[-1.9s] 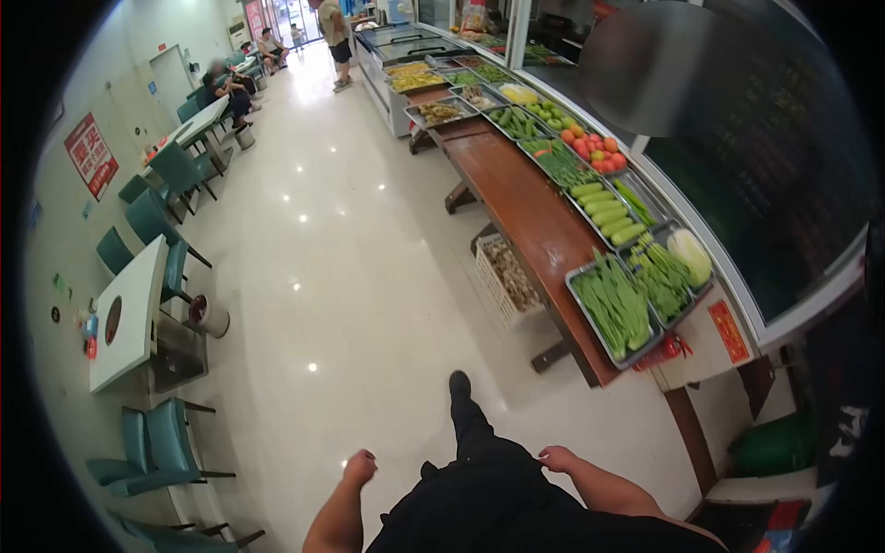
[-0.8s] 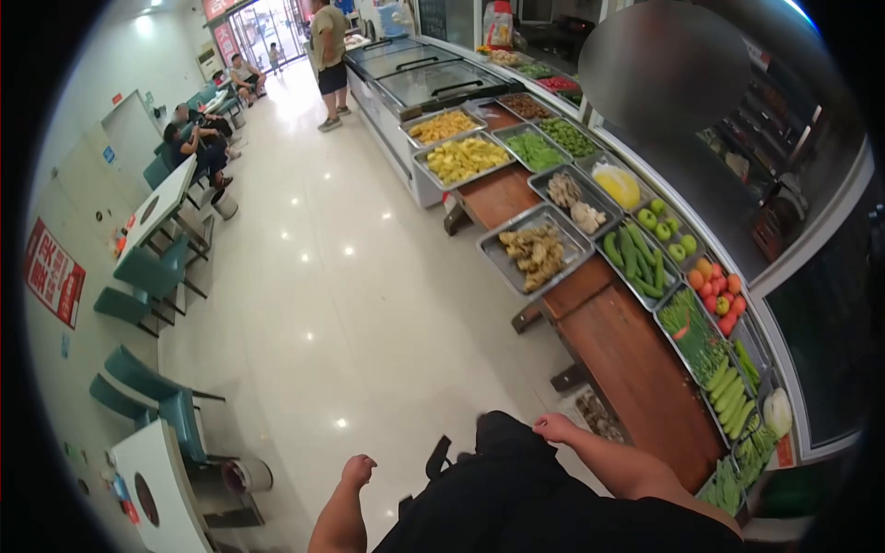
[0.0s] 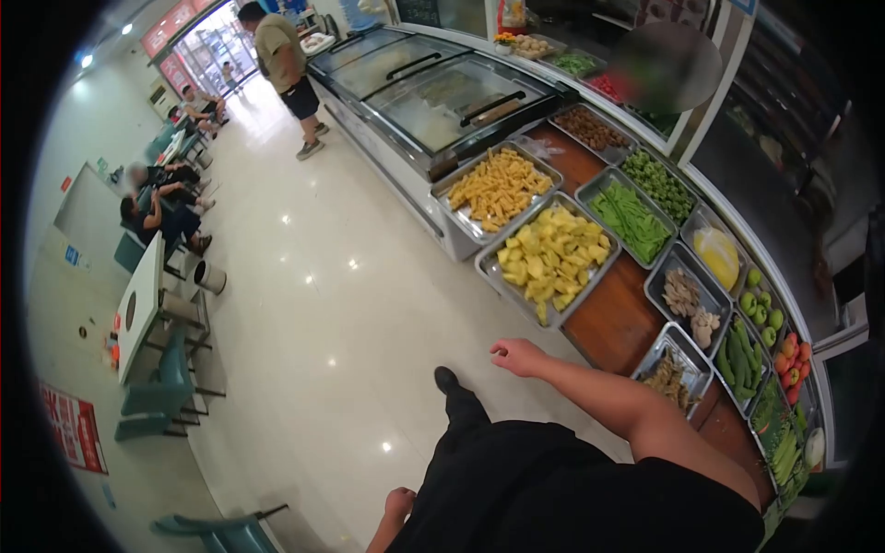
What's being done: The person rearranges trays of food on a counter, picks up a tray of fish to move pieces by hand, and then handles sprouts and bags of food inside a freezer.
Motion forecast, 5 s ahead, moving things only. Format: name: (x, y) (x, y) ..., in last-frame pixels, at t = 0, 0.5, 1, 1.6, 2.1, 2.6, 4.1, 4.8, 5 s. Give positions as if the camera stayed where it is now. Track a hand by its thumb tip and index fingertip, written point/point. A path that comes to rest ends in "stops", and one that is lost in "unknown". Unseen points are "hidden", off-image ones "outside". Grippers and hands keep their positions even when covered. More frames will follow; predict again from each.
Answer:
crumpled clear plastic bag: (541, 148) (541, 148) (519, 135) (411, 236) hidden hidden hidden hidden hidden
steel tray of orange fried strips: (498, 189) (498, 189) (498, 189) (498, 189) (498, 189) (499, 189) (489, 212) stops
steel tray of yellow battered chunks: (550, 259) (550, 259) (550, 259) (550, 259) (550, 259) (550, 259) (548, 253) (567, 320) (581, 320)
left hand: (412, 494)/(411, 494) (319, 305)/(320, 310) (317, 277)/(315, 284) (335, 205)/(334, 209) (335, 202)/(334, 205) (328, 208)/(327, 211) (370, 196)/(367, 202) (436, 225)/(426, 238) (441, 242)/(434, 254)
right hand: (495, 362)/(495, 352) (508, 196)/(528, 186) (526, 126)/(529, 133) (407, 231)/(408, 228) (442, 284)/(460, 287) (463, 220)/(462, 225) (492, 284)/(492, 290) (555, 393)/(564, 396) (568, 390)/(576, 394)

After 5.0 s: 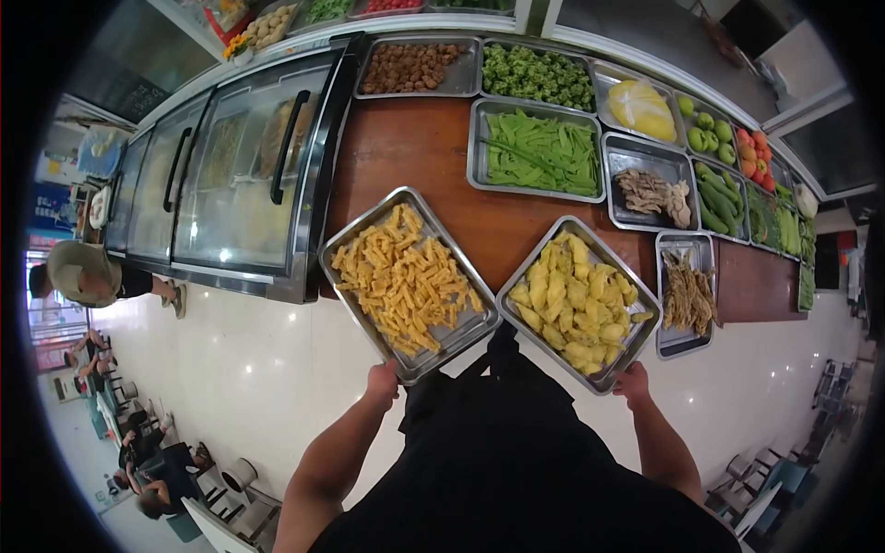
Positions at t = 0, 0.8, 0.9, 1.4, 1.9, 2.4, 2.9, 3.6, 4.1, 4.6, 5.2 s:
steel tray of orange fried strips: (409, 283) (417, 271) (407, 274) (408, 265) stops
steel tray of yellow battered chunks: (578, 303) (571, 282) (563, 278) stops
steel tray of small fried fish: (686, 293) (686, 293) (686, 293) (686, 293) (686, 293) (695, 300) (686, 286) (692, 278) (599, 189) stops
left hand: (395, 363)/(401, 377) (438, 329)/(443, 335) (432, 331)/(438, 337) (433, 321)/(438, 325) (436, 318)/(440, 324) (435, 318)/(440, 322) (444, 320)/(449, 327) (447, 321)/(452, 328) (413, 341)/(426, 354) (315, 310)/(311, 319) (319, 247)/(299, 237)
right hand: (616, 374)/(622, 369) (629, 322)/(636, 313) (627, 313)/(633, 303) (629, 309)/(634, 301) (629, 307)/(628, 304) (681, 349)/(672, 345) (702, 327)/(694, 328) (701, 317)/(690, 320) (675, 286)/(671, 294) (529, 206)/(529, 210) (558, 127)/(565, 126)

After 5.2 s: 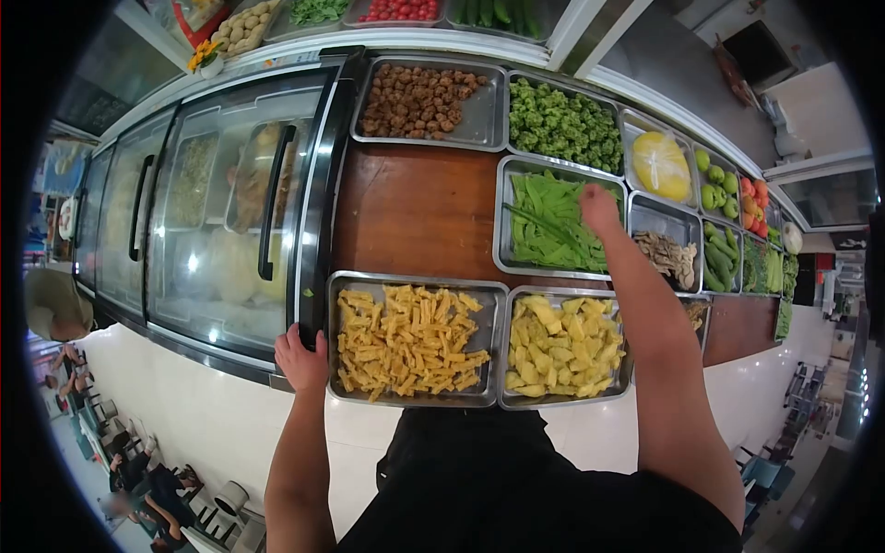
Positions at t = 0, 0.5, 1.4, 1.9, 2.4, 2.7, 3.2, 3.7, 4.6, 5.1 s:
steel tray of green vegetable balls: (564, 126) (564, 126) (567, 124) (571, 126) (571, 129) (575, 126) (558, 124) (468, 184) (416, 201) (418, 204)
right hand: (580, 193)/(586, 189) (602, 184)/(609, 181) (622, 167)/(621, 169) (629, 169)/(628, 165) (628, 173)/(627, 170) (635, 171)/(633, 167) (624, 174)/(623, 175) (556, 226)/(557, 223) (487, 258)/(497, 267) (568, 291)/(573, 277)

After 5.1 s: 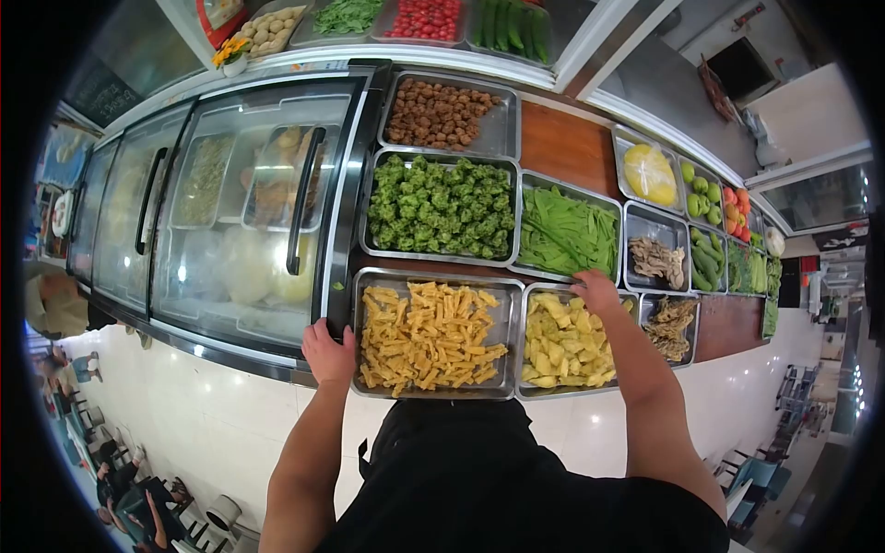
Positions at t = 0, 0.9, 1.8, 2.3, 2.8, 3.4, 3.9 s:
steel tray of flat green beans: (568, 229) (569, 207) (569, 143) stops
right hand: (576, 287)/(579, 275) (582, 261)/(591, 254) (552, 206)/(563, 203) (508, 232)/(503, 245) (454, 402)/(452, 381) (456, 392)/(443, 378) (570, 397)/(563, 402)

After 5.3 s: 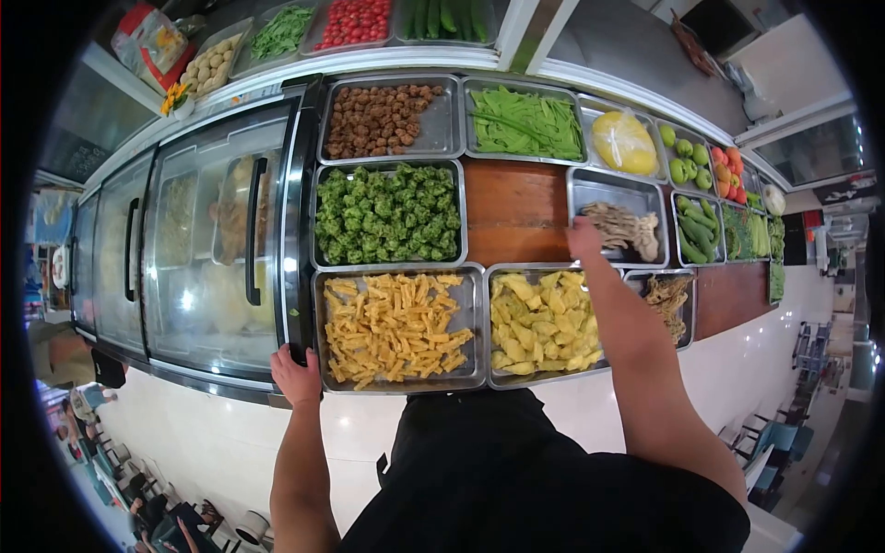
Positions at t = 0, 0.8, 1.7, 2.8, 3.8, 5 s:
steel tray of oyster mushrooms: (618, 218) (535, 212) stops
left hand: (308, 353)/(287, 347) (308, 352)/(287, 346) (308, 353)/(288, 348) (311, 353)/(289, 349) (327, 395)/(320, 386) (277, 497)/(281, 496)
right hand: (569, 229)/(576, 220) (460, 237)/(474, 217) (647, 359)/(653, 364) (640, 353)/(637, 357) (558, 303)/(559, 285) (267, 384)/(258, 364)

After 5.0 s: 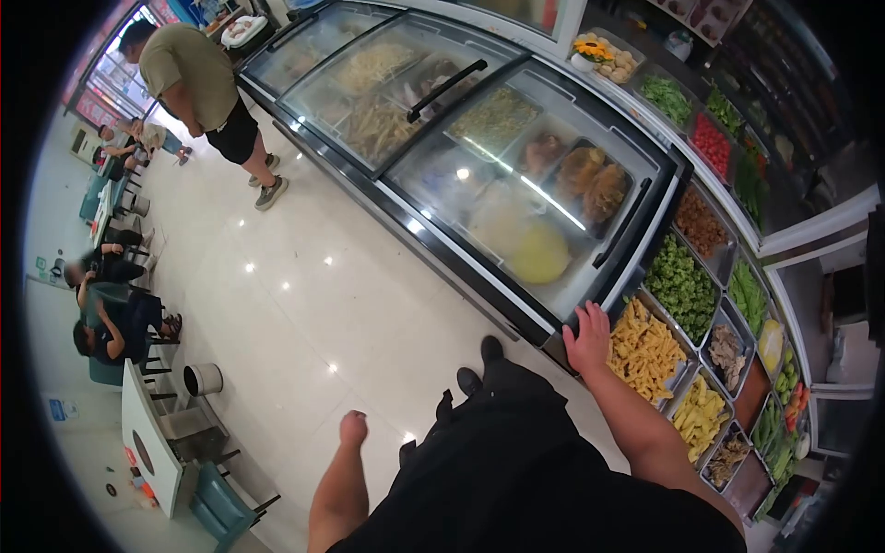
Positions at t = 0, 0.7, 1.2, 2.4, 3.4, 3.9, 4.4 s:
left hand: (362, 416)/(362, 417) (349, 272)/(342, 284) (372, 148)/(368, 144) (371, 155)/(373, 146) (372, 157)/(373, 147) (373, 156)/(374, 146) (400, 133)/(402, 120)
right hand: (569, 329)/(580, 309) (569, 328)/(579, 305) (553, 300)/(568, 298) (540, 287)/(559, 291) stops

